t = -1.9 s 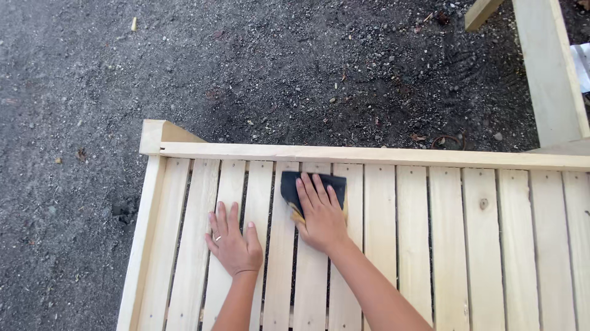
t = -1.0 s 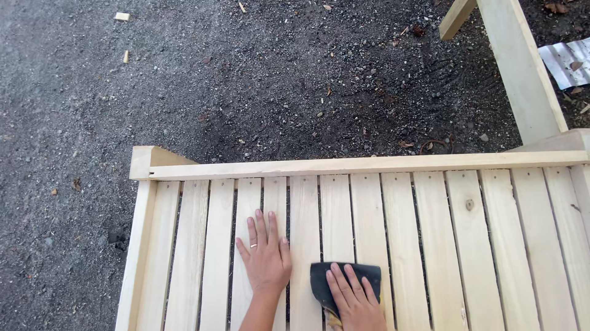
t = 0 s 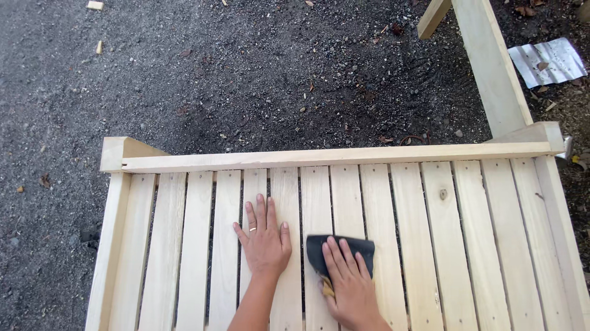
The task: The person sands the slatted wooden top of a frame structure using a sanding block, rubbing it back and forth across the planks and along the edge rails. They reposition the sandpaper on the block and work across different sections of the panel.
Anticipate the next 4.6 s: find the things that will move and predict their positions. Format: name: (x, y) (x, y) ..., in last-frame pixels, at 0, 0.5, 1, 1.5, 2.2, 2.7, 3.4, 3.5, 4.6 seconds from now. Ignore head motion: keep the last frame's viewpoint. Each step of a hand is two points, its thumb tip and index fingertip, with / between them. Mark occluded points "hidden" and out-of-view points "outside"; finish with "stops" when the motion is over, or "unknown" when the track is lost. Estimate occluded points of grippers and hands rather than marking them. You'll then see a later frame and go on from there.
folded black sandpaper with tan backing: (339, 259) (357, 255) (351, 269) (354, 269) (368, 231) (346, 209) (316, 236) (318, 263) (332, 220)
left hand: (283, 222)/(267, 197) (282, 226)/(267, 200) (283, 227)/(267, 202) (281, 230)/(266, 204) (280, 231)/(265, 206) (277, 230)/(266, 206) (266, 234)/(253, 208) (263, 235)/(251, 210) (305, 257)/(300, 230)
right hand: (321, 275)/(326, 236) (332, 268)/(345, 230) (330, 284)/(340, 244) (336, 282)/(343, 242) (348, 250)/(358, 215) (331, 235)/(336, 200) (302, 262)/(303, 220) (307, 292)/(303, 247) (352, 211)/(340, 208)

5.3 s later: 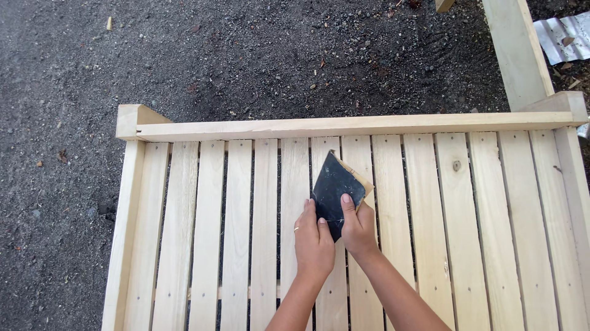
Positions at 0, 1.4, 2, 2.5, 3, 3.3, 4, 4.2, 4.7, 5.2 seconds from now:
folded black sandpaper with tan backing: (339, 194) (330, 160) (334, 187) (337, 172) (335, 166) (334, 188) (326, 172) (314, 167) (326, 167) (326, 174)
left hand: (321, 220)/(311, 201) (333, 189)/(311, 162) (330, 216)/(314, 181) (324, 205)/(316, 169) (320, 208)/(313, 174) (322, 216)/(314, 179) (313, 200)/(308, 177) (309, 197)/(306, 176) (314, 201)/(309, 175) (315, 207)/(310, 180)
right hand: (347, 196)/(335, 198) (330, 186)/(334, 173) (337, 184)/(338, 166) (339, 188)/(340, 170) (338, 189)/(339, 175) (337, 190)/(340, 170) (338, 185)/(338, 173) stops

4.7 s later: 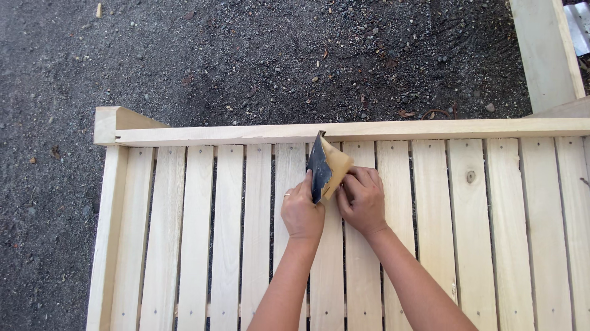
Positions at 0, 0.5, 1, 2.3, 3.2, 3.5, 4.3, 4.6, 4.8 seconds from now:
folded black sandpaper with tan backing: (326, 168) (327, 176) (330, 203) (324, 162) (330, 197) (331, 184) (331, 202) (332, 184) (333, 221)
left hand: (314, 204)/(309, 177) (314, 212)/(309, 183) (317, 222)/(311, 193) (310, 206)/(312, 177) (310, 216)/(314, 185) (309, 212)/(314, 182) (309, 217)/(315, 186) (309, 214)/(314, 184) (317, 254)/(323, 221)
right hand: (339, 187)/(340, 176) (339, 189)/(339, 175) (348, 186)/(341, 170) (353, 185)/(345, 177) (350, 185)/(346, 175) (353, 185)/(347, 175) (350, 184)/(345, 176) (365, 182)/(357, 175) (394, 198)/(387, 188)

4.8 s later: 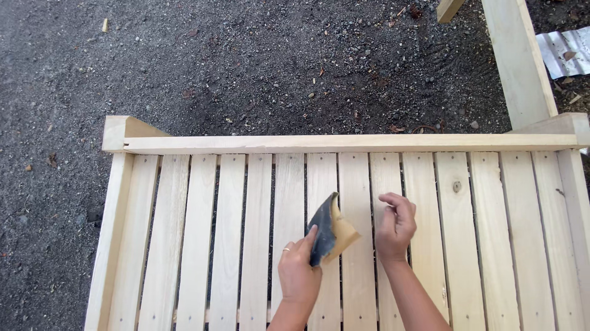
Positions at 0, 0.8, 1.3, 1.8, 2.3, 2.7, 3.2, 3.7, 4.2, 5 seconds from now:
folded black sandpaper with tan backing: (328, 231) (347, 201) (254, 205) (270, 200) (289, 179) (342, 210) (346, 210) (378, 230) (370, 193) (375, 218)
left hand: (313, 263)/(318, 230) (341, 232)/(333, 209) (266, 225)/(262, 220) (259, 217)/(254, 189) (298, 205)/(292, 175) (342, 241)/(327, 195) (324, 197)/(317, 191) (365, 219)/(358, 217) (326, 207)/(320, 181) (331, 169)/(329, 165)
right hand: (386, 208)/(379, 199) (380, 226)/(393, 191) (279, 243)/(272, 210) (347, 204)/(350, 185) (343, 209)/(336, 201) (378, 225)/(385, 209) (393, 244)/(388, 210) (373, 256)/(402, 209) (342, 214)/(352, 178) (352, 227)/(355, 192)

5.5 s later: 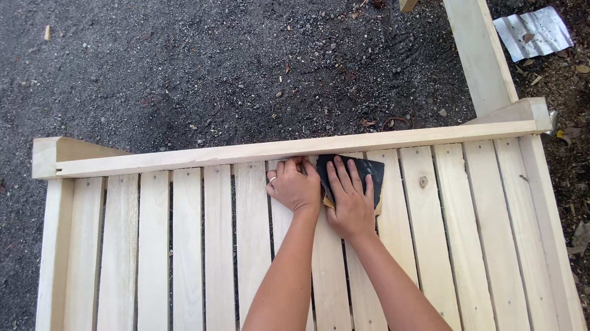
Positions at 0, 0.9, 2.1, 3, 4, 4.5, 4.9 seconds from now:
folded black sandpaper with tan backing: (350, 182) (357, 207) (364, 223) (348, 215) (352, 216) (346, 217) (344, 226)
left hand: (306, 160)/(303, 164) (305, 201)/(300, 178) (312, 211)/(305, 181) (315, 213)/(307, 182) stops
right hand: (331, 203)/(331, 163) (331, 226)/(336, 188) (357, 206)/(374, 202) (347, 202)/(334, 187) (356, 206)/(343, 187) (352, 207)/(343, 190) (351, 210)/(345, 201)

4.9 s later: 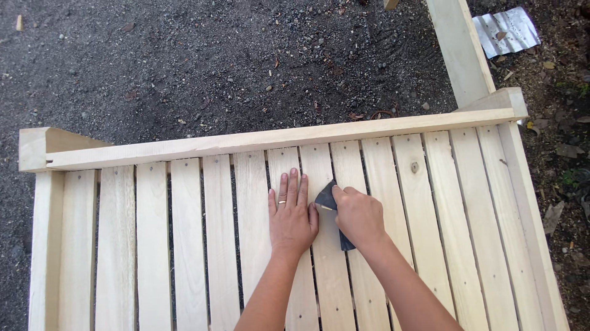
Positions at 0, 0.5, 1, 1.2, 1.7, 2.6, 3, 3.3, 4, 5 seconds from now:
folded black sandpaper with tan backing: (337, 213) (365, 255) (351, 216) (349, 174) (375, 171) (391, 245) (428, 191) (445, 198) (411, 185) (368, 177)
left hand: (311, 205)/(302, 174) (305, 204)/(301, 176) (301, 206)/(300, 178) (299, 208)/(299, 180) (300, 210)/(298, 183) (315, 165)/(316, 122) (365, 206)/(358, 170) (382, 213)/(369, 187) (384, 214)/(372, 187) (371, 212)/(361, 186)
right hand: (344, 198)/(338, 189) (370, 233)/(353, 216) (332, 240)/(324, 198) (330, 203)/(324, 168) (349, 192)/(349, 164) (371, 255)/(369, 223) (444, 173)/(450, 168) (419, 209)/(467, 180) (418, 205)/(421, 182) (385, 201)/(390, 178)

